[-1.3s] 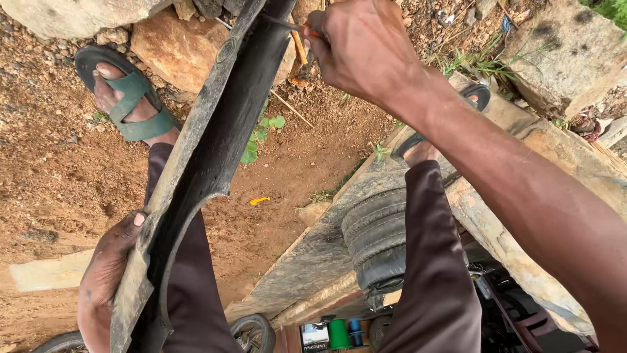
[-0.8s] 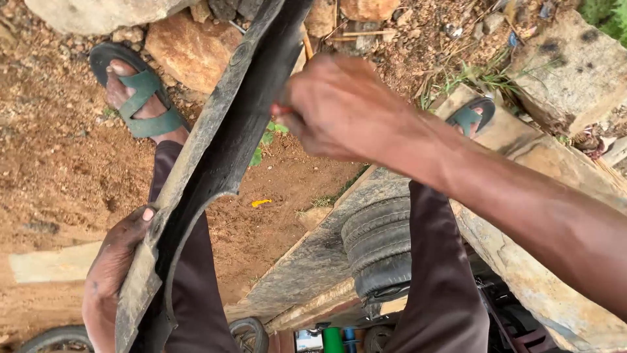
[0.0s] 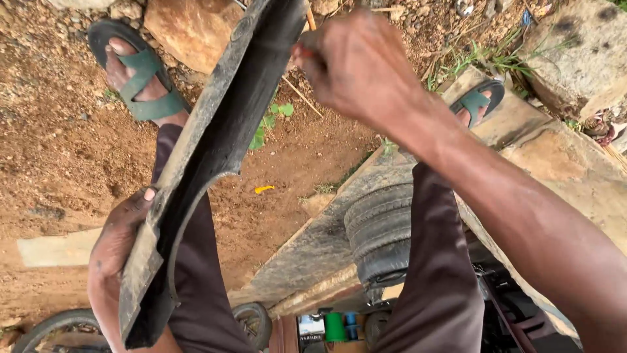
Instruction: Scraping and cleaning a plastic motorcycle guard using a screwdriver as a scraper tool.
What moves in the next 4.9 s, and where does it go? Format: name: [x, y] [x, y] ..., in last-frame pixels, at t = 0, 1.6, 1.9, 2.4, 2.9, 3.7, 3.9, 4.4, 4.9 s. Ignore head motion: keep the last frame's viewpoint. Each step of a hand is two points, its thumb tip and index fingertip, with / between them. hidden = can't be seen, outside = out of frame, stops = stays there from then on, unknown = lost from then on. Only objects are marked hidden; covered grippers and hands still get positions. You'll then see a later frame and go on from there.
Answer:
black plastic motorcycle chain guard: [216, 132] [213, 143] [220, 141] [221, 144] [215, 118] [227, 153] [217, 178] [214, 184] [222, 186]
red-handled screwdriver: [297, 51] [260, 138] [276, 119] [286, 96] [306, 83] [337, 64] [308, 98] [297, 83] [334, 54]
left hand: [143, 204]/[166, 211] [151, 200]/[170, 208] [151, 195]/[171, 210] [149, 202]/[167, 211] [141, 224]/[159, 230] [165, 247]/[177, 233] [154, 272]/[166, 259] [140, 285]/[150, 272] [152, 286]/[154, 277]
right hand: [321, 49]/[325, 64] [309, 91]/[304, 105] [298, 111]/[303, 123] [309, 112]/[302, 99] unknown

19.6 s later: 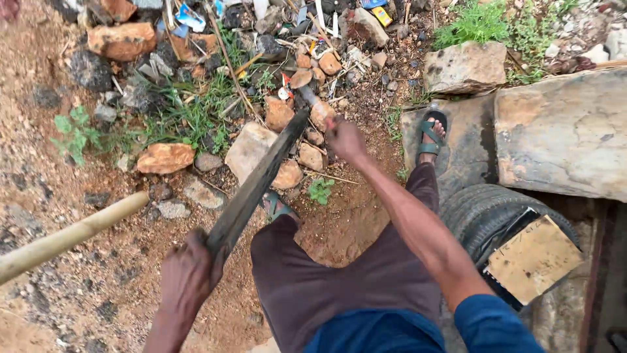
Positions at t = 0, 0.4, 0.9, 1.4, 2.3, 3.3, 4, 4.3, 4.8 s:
black plastic motorcycle chain guard: [250, 196] [209, 224] [303, 242] [390, 308] [367, 345] [371, 333] [342, 323] [341, 342] outside
red-handled screwdriver: [327, 118] [302, 178] [345, 267] [421, 340] [429, 290] outside outside outside outside
left hand: [220, 249]/[202, 240] [185, 255]/[170, 240] [265, 273]/[255, 258] [360, 326]/[352, 315] outside [347, 352]/[335, 342] [327, 342]/[319, 335] outside outside
right hand: [328, 124]/[331, 135] [315, 185]/[318, 184] [342, 282]/[346, 262] outside/[419, 335] [413, 312]/[412, 293] outside outside outside outside

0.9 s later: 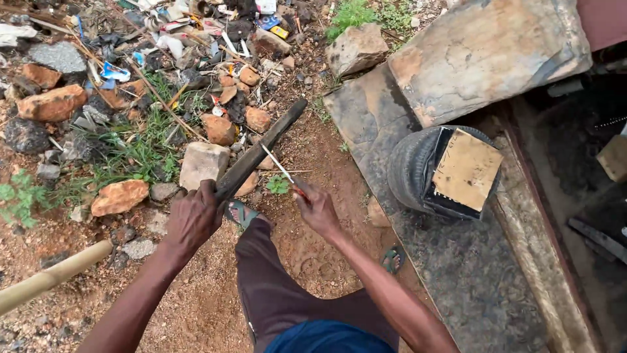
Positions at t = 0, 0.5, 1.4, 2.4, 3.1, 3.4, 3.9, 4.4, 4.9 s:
black plastic motorcycle chain guard: [247, 165] [337, 194] [322, 218] [329, 220] [305, 225] [304, 231] [334, 239] [355, 246] [342, 236]
red-handled screwdriver: [294, 184] [375, 218] [367, 179] [370, 254] [374, 285] [383, 257] [403, 235] [390, 226] [399, 231]
left hand: [223, 201]/[209, 189] [318, 218]/[306, 207] [303, 241]/[279, 227] [314, 241]/[297, 230] [296, 243]/[287, 239] [279, 261]/[286, 255] [314, 277]/[323, 271] [336, 281]/[345, 278] [315, 273]/[329, 271]
right hand: [296, 198]/[294, 180] [379, 230]/[373, 216] [362, 200]/[356, 188] [370, 274]/[364, 257] [381, 293]/[374, 273] [393, 265]/[382, 250] [413, 238]/[396, 229] [401, 225]/[379, 225] [410, 230]/[394, 224]

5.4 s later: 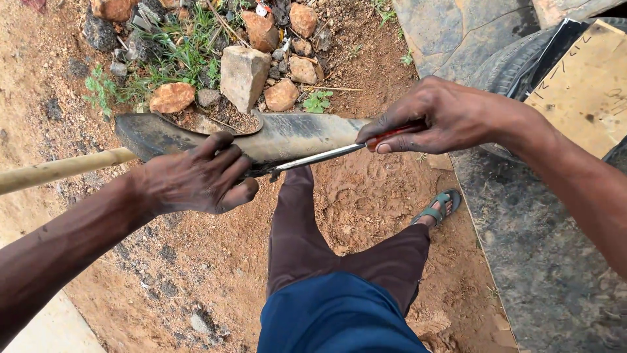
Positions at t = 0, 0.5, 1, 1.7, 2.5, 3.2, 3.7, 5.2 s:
black plastic motorcycle chain guard: [266, 145] [264, 143] [293, 151] [283, 167] [282, 170] [285, 163] [324, 124] [315, 156]
red-handled screwdriver: [367, 143] [370, 132] [372, 148] [349, 206] [376, 192] [346, 208] [467, 147] [373, 156]
left hand: [235, 182]/[242, 176] [239, 184]/[247, 179] [265, 187]/[271, 186] [255, 204]/[257, 203] [264, 210]/[268, 205] [260, 198]/[263, 193] [310, 143]/[298, 121] [257, 169]/[266, 174]
right hand: [386, 151]/[363, 136] [389, 140]/[361, 124] [379, 140]/[371, 154] [363, 205]/[343, 200] [388, 199]/[370, 183] [358, 198]/[343, 212] [431, 157]/[439, 145] [350, 160]/[367, 157]

